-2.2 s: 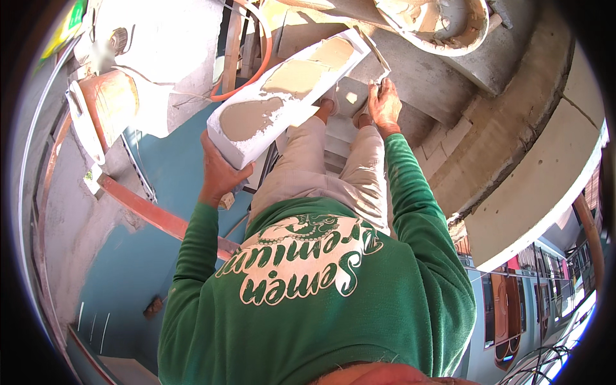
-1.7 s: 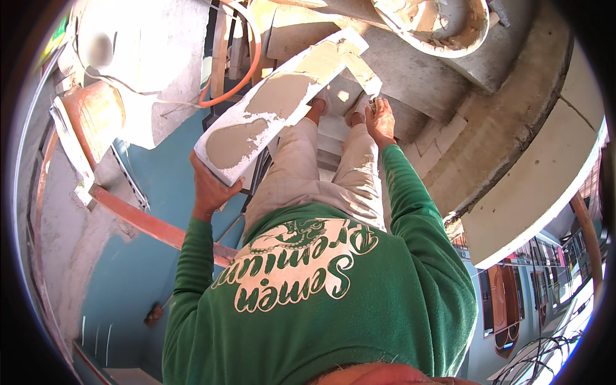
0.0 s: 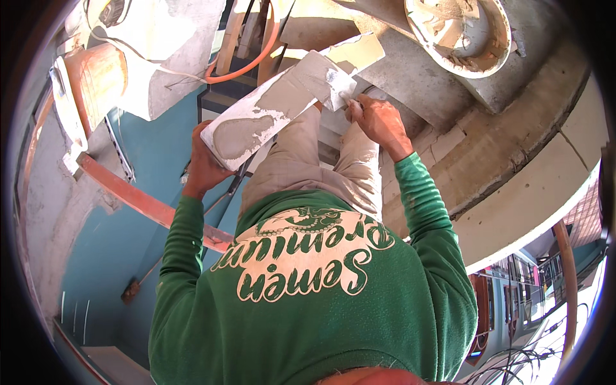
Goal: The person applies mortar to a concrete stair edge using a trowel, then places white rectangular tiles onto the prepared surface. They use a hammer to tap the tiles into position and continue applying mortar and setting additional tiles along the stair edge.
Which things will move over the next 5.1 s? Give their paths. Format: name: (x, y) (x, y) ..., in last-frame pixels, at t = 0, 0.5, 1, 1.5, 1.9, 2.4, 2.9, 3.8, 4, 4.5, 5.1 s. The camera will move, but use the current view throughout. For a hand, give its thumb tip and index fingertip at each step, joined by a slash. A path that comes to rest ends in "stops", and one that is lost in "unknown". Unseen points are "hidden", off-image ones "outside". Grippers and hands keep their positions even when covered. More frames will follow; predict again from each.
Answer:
white rectangular block: (287, 100) (285, 96) (284, 100) (291, 95) (293, 96) (297, 88) (315, 87) (358, 92) (369, 94) (356, 96) (364, 80)
square-bladed trowel: (332, 85) (320, 95) (307, 105) (325, 107) (354, 88) (389, 71) (476, 40) (455, 10) (456, 9) (487, 65) (459, 136)
left hand: (242, 163)/(211, 121) (243, 155)/(215, 112) (248, 150)/(219, 109) (257, 148)/(228, 104) (250, 148)/(222, 107) (247, 148)/(219, 106) (276, 144)/(244, 98) (337, 138)/(313, 82) (344, 139)/(322, 83) (333, 140)/(294, 89) (340, 122)/(302, 69)
right hand: (355, 104)/(363, 105) (347, 120)/(354, 125) (339, 134)/(348, 134) (358, 133)/(367, 135) (375, 110)/(384, 113) (397, 90)/(403, 98) (471, 65)/(480, 72) (454, 22)/(460, 34) (457, 25)/(461, 34) (492, 98)/(479, 96) (432, 173)/(447, 167)

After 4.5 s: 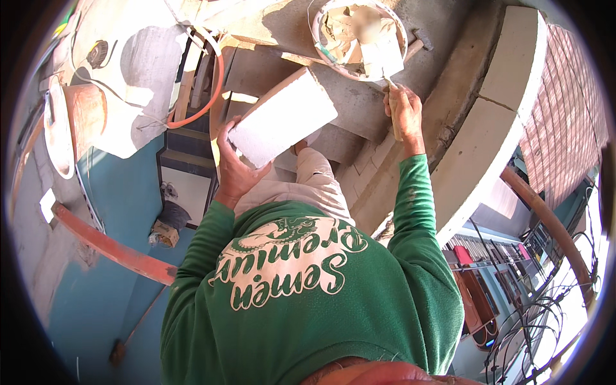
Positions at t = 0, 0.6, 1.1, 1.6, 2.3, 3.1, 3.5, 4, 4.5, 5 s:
white rectangular block: (282, 117) (286, 104) (301, 90) (306, 84) (287, 93) (285, 96) (282, 97) (285, 97) (283, 97) (275, 118)
square-bladed trowel: (384, 65) (340, 156) (284, 145) (283, 141) (335, 146) (364, 99) (347, 119) (350, 157) (378, 33) (363, 48)
left hand: (271, 156)/(236, 119) (275, 142)/(240, 104) (290, 131)/(254, 83) (284, 124)/(255, 73) (271, 130)/(241, 79) (262, 135)/(234, 86) (264, 135)/(235, 87) (266, 134)/(239, 87) (265, 134)/(236, 88) (258, 157)/(226, 117)
right hand: (394, 89)/(385, 93) (353, 158)/(363, 149) (307, 157)/(319, 149) (321, 156)/(328, 148) (367, 153)/(373, 146) (381, 104)/(382, 94) (357, 130)/(348, 136) (365, 180)/(369, 192) (357, 46)/(366, 47) (321, 128)/(325, 126)

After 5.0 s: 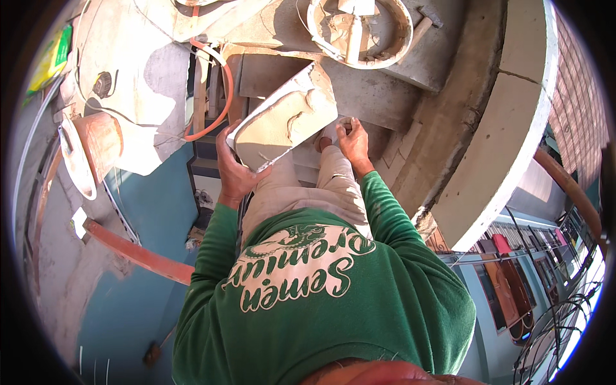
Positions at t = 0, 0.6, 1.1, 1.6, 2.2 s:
white rectangular block: (284, 119) (264, 131) (253, 104) (260, 93) (273, 74)
left hand: (271, 161)/(233, 125) (277, 177)/(232, 164) (259, 138)/(229, 145) (285, 186)/(271, 166) (249, 90)/(282, 67)
right hand: (338, 123)/(343, 120) (271, 170)/(294, 131) (257, 148)/(276, 103) (257, 137)/(274, 104) (249, 111)/(273, 70)

